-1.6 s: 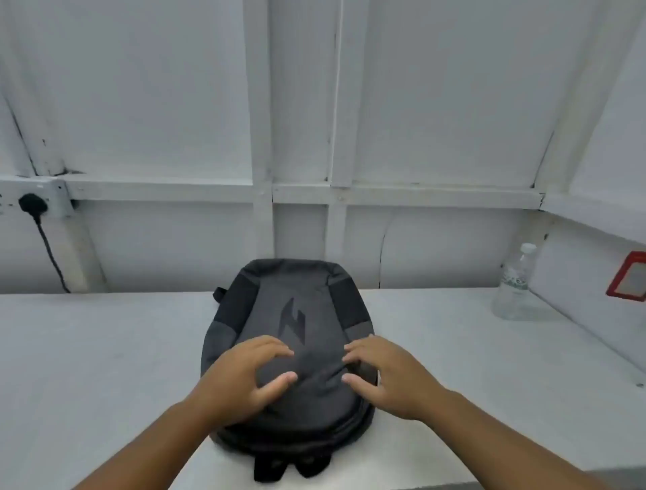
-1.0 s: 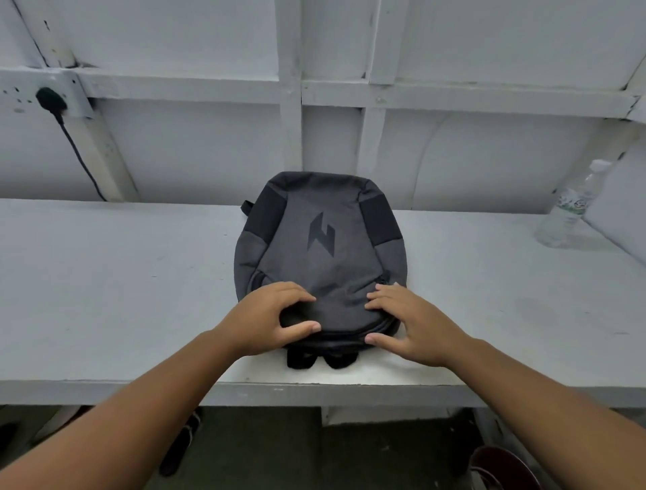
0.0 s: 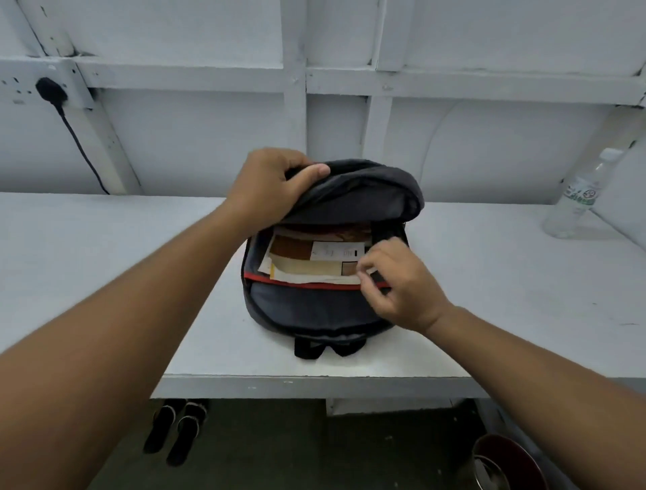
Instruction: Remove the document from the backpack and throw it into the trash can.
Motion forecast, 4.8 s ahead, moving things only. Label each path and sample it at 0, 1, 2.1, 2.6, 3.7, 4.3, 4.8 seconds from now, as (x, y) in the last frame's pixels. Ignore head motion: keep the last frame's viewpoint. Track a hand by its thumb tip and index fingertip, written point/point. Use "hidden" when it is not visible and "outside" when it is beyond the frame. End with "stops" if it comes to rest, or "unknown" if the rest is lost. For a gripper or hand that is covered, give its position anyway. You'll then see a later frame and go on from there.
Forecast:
beige papers with food pictures: (315, 255) (300, 278) (454, 459) outside outside outside (564, 468)
left hand: (326, 166)/(320, 181) (313, 114)/(303, 139) (319, 282)/(305, 291) (527, 412)/(514, 411) outside outside (527, 438)/(529, 438)
right hand: (364, 268)/(364, 266) (336, 271)/(337, 268) (492, 437)/(507, 435) outside outside outside outside

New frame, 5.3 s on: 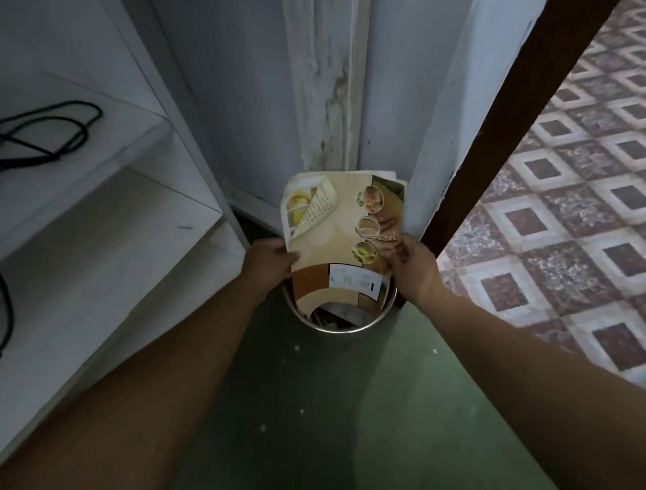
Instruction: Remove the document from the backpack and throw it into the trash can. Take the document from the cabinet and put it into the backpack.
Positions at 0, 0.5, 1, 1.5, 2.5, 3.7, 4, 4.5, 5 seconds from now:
beige papers with food pictures: (341, 245) (342, 259) (335, 262) (370, 154) (370, 154) hidden hidden hidden hidden
left hand: (299, 252)/(299, 247) (304, 269)/(297, 264) (303, 267)/(294, 251) unknown
right hand: (390, 251)/(386, 252) (388, 263)/(387, 275) (370, 260)/(373, 260) unknown

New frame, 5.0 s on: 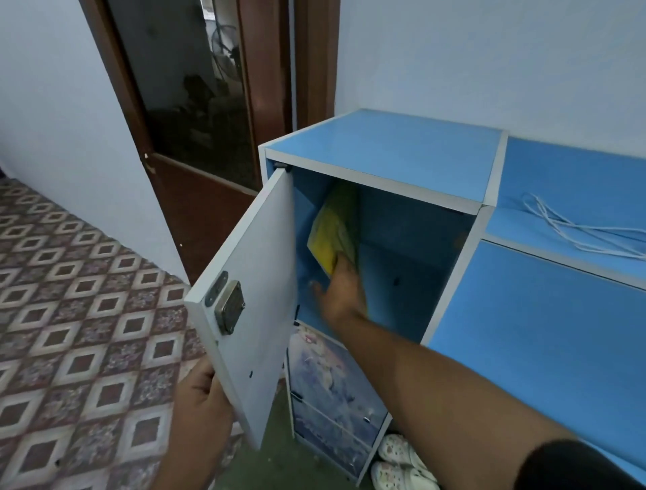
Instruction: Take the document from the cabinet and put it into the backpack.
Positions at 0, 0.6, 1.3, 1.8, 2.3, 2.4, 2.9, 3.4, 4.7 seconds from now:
cabinet door with Elsa picture: (252, 303) (255, 306) (277, 308) (347, 271) (347, 270) (347, 270) (347, 270) (347, 270) hidden
yellow plastic folder with printed document: (335, 230) (363, 256) (515, 359) outside outside outside outside outside hidden
left hand: (232, 360)/(250, 367) (230, 358)/(243, 375) (261, 364)/(271, 384) (408, 310)/(400, 328) (580, 404)/(534, 336) (538, 360)/(539, 332) (499, 357)/(511, 338) (583, 402)/(595, 379) unknown
right hand: (314, 283)/(338, 257) (375, 270)/(375, 266) (538, 308)/(563, 313) outside outside outside outside outside unknown

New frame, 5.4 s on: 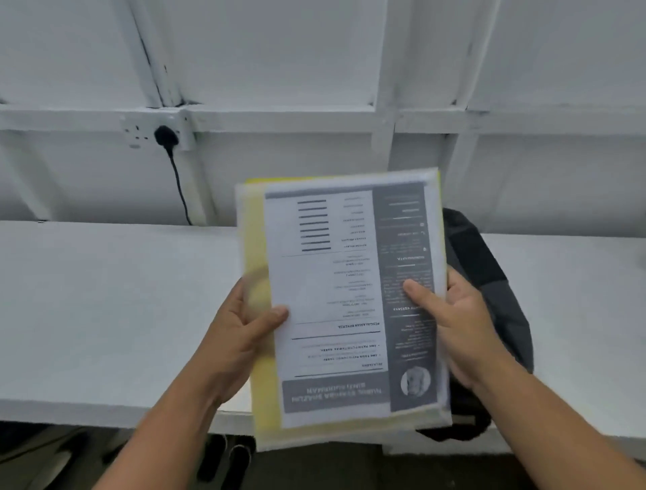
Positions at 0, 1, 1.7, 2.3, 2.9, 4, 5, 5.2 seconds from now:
dark gray backpack: (485, 293) (427, 201) (446, 252) (446, 253) (434, 274) (426, 284) (412, 281) (412, 281)
yellow plastic folder with printed document: (345, 306) (448, 349) (435, 354) (424, 333) (437, 317) (463, 296) hidden hidden
left hand: (285, 308)/(281, 271) (383, 338)/(374, 301) (395, 322)/(387, 325) (383, 305)/(373, 305) (454, 369)/(444, 322) (439, 288)/(440, 283) (424, 304)/(406, 273) (425, 278)/(408, 247)
right hand: (407, 283)/(405, 266) (495, 252)/(497, 258) (498, 163)/(487, 167) (509, 169)/(493, 173) (498, 188)/(483, 192) (493, 220)/(479, 218) (447, 306)/(445, 294) (442, 279)/(439, 267)

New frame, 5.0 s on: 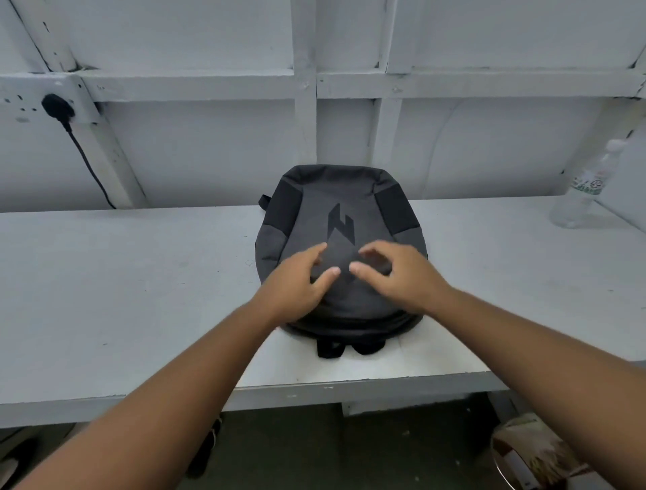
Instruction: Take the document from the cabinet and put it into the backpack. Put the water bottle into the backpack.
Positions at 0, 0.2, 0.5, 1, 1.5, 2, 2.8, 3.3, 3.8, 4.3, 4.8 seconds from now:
clear plastic water bottle: (587, 186) (587, 186) (587, 186) (587, 186) (587, 186) (587, 186) (593, 179) (588, 178) (533, 195) (407, 250) (382, 251)
left hand: (337, 268)/(324, 240) (334, 242)/(321, 213) (313, 249)/(302, 219) (465, 234)/(453, 206) (630, 231)/(612, 204) (584, 196)/(573, 181) (594, 202)/(587, 185) (583, 199)/(584, 190) (530, 220)/(530, 213) (431, 262)/(413, 230) (405, 260)/(385, 219)
right hand: (351, 267)/(359, 257) (343, 241)/(350, 230) (328, 238)/(336, 228) (486, 226)/(487, 227) outside outside (593, 180)/(598, 164) (594, 176)/(592, 161) (539, 189)/(534, 177) (412, 251)/(409, 221) (397, 313)/(381, 294)

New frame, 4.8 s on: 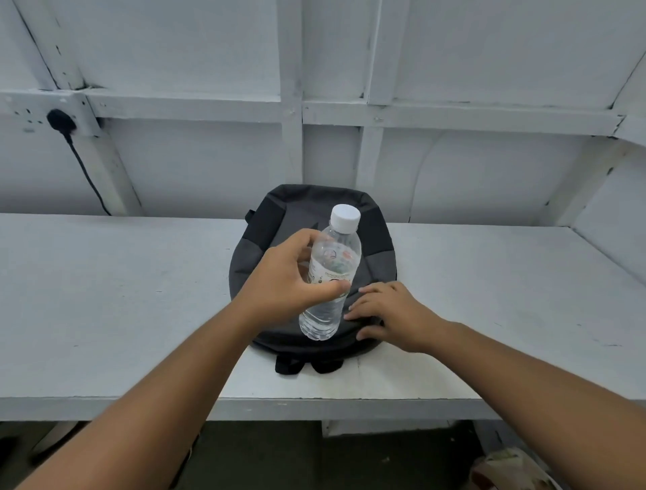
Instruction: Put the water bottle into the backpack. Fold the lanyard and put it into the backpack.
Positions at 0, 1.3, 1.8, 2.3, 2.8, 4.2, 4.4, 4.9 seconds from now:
clear plastic water bottle: (329, 274) (361, 286) (362, 276) (371, 258) hidden hidden hidden hidden
left hand: (349, 284)/(335, 244) (339, 285)/(376, 262) (363, 299)/(363, 261) (370, 259)/(373, 246) (328, 279)/(332, 262) (342, 274)/(337, 237) (449, 261)/(443, 225) outside
right hand: (355, 335)/(342, 314) (361, 183)/(352, 187) (361, 189)/(351, 189) (364, 196)/(354, 196) (359, 296)/(347, 286) (364, 269)/(370, 245) (467, 260)/(475, 237) outside

